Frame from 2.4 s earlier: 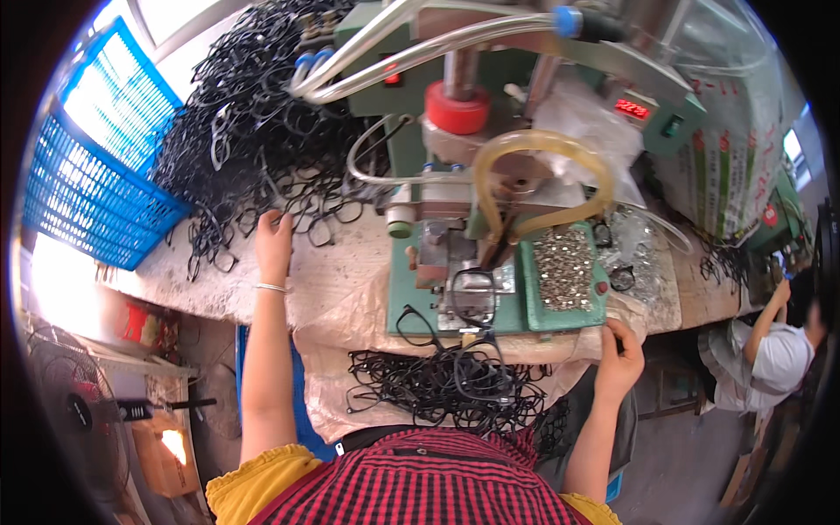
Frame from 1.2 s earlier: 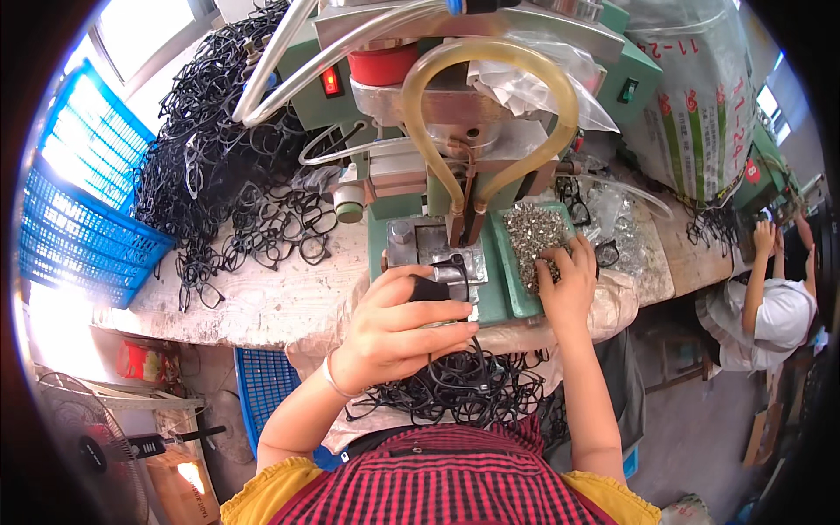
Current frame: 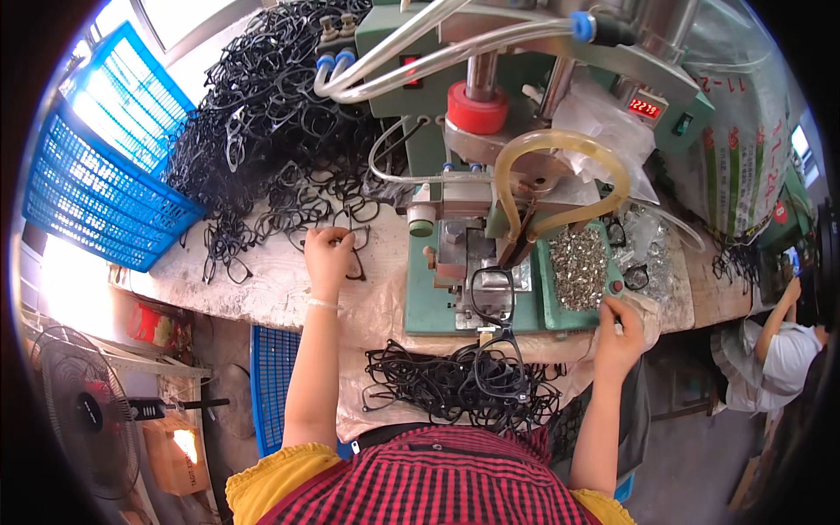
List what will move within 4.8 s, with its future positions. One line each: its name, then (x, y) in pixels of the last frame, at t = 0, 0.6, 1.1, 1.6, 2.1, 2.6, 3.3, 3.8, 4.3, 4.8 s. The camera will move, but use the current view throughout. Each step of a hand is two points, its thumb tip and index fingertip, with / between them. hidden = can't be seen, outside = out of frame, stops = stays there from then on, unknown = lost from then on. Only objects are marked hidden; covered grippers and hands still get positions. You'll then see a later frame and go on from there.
black eyeglass frame: (344, 249) (348, 260) (396, 229) (490, 290) (514, 297) (500, 337) (500, 337) (500, 337) (500, 337) hidden
black eyeglass frame: hidden hidden hidden hidden hidden hidden (307, 210) (346, 246) (388, 209) (499, 327)
left hand: (348, 236)/(343, 239) (348, 251)/(353, 250) (384, 235)/(385, 226) (492, 342)/(501, 336) (511, 342)/(524, 335) (347, 245)/(342, 230) (287, 209)/(280, 202) (337, 246)/(340, 242) (405, 226)/(403, 211) (503, 348)/(510, 336)
right hand: (605, 310)/(609, 302) (522, 260)/(540, 236) (508, 268)/(530, 231) (566, 276)/(574, 271) (589, 261)/(595, 261) (574, 274)/(575, 267) (590, 313)/(594, 305) (520, 264)/(543, 236) (508, 265)/(538, 225) (590, 273)/(597, 270)

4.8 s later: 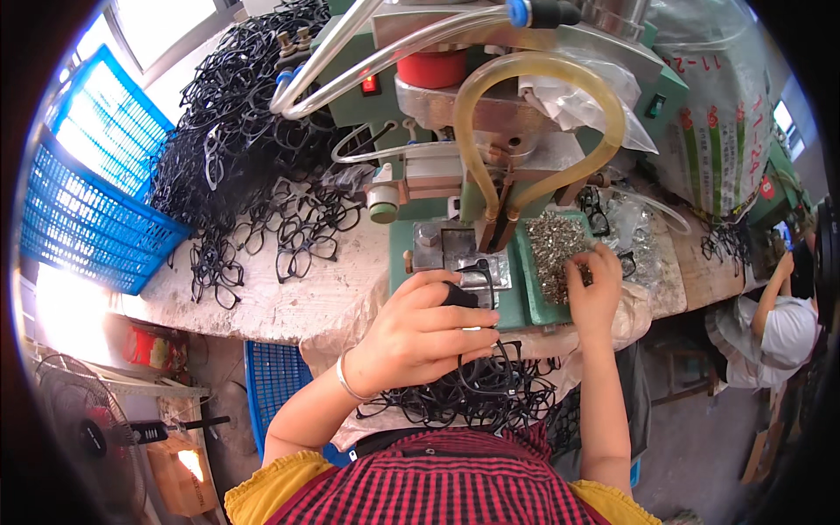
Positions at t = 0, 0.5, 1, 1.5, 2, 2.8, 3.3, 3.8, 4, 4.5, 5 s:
black eyeglass frame: hidden hidden (244, 255) (294, 215) (291, 284) (472, 313) (480, 330) (480, 330) (480, 330) (480, 330) hidden
black eyeglass frame: hidden hidden hidden hidden hidden hidden hidden (213, 260) (231, 256) (329, 259) (472, 332)
left hand: (487, 349)/(493, 337) (414, 333)/(413, 311) (248, 254)/(241, 255) (297, 208)/(292, 206) (315, 284)/(355, 242) (476, 341)/(495, 327) (261, 297)/(248, 280) (204, 254)/(208, 259) (217, 259)/(218, 264) (303, 259)/(314, 248) (468, 348)/(474, 335)
right hand: (575, 266)/(582, 263) (586, 257)/(588, 254) (579, 265)/(580, 258) (558, 281)/(561, 269) (495, 262)/(517, 233) (562, 273)/(567, 267) (604, 273)/(606, 270) (589, 273)/(590, 265) (599, 317)/(603, 310) (498, 265)/(517, 236) (534, 268)/(541, 247)

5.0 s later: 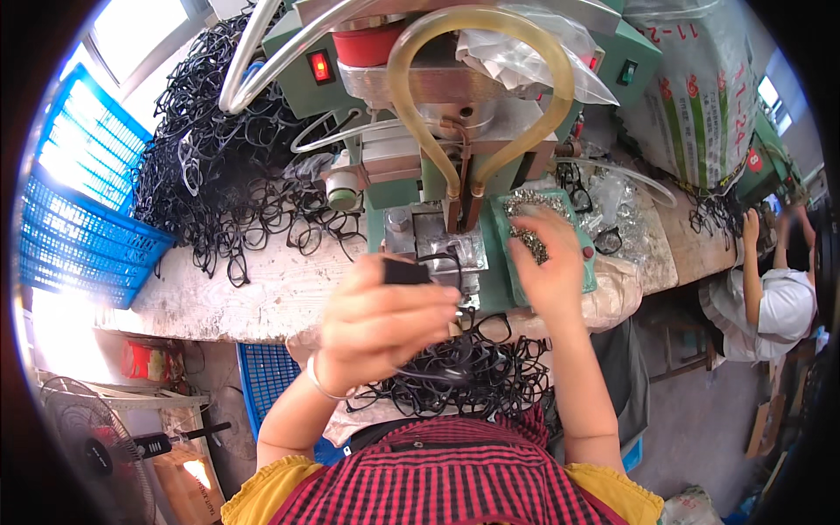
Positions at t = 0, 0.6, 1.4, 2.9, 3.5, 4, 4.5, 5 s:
black eyeglass frame: hidden hidden hidden (300, 264) (288, 229) (292, 228) (366, 312) (459, 314)
left hand: (444, 330)/(448, 317) (445, 337)/(460, 319) (461, 382)/(469, 381) (311, 226)/(345, 234) (294, 180)/(329, 190) (298, 183)/(335, 189) (391, 301)/(410, 326) (480, 292)/(490, 321)
right hand: (515, 246)/(520, 224) (549, 253)/(554, 247) (479, 432)/(456, 440) (466, 240)/(484, 198) (467, 236)/(481, 213) (465, 244)/(483, 217) (515, 281)/(521, 247) (549, 242)/(554, 238)

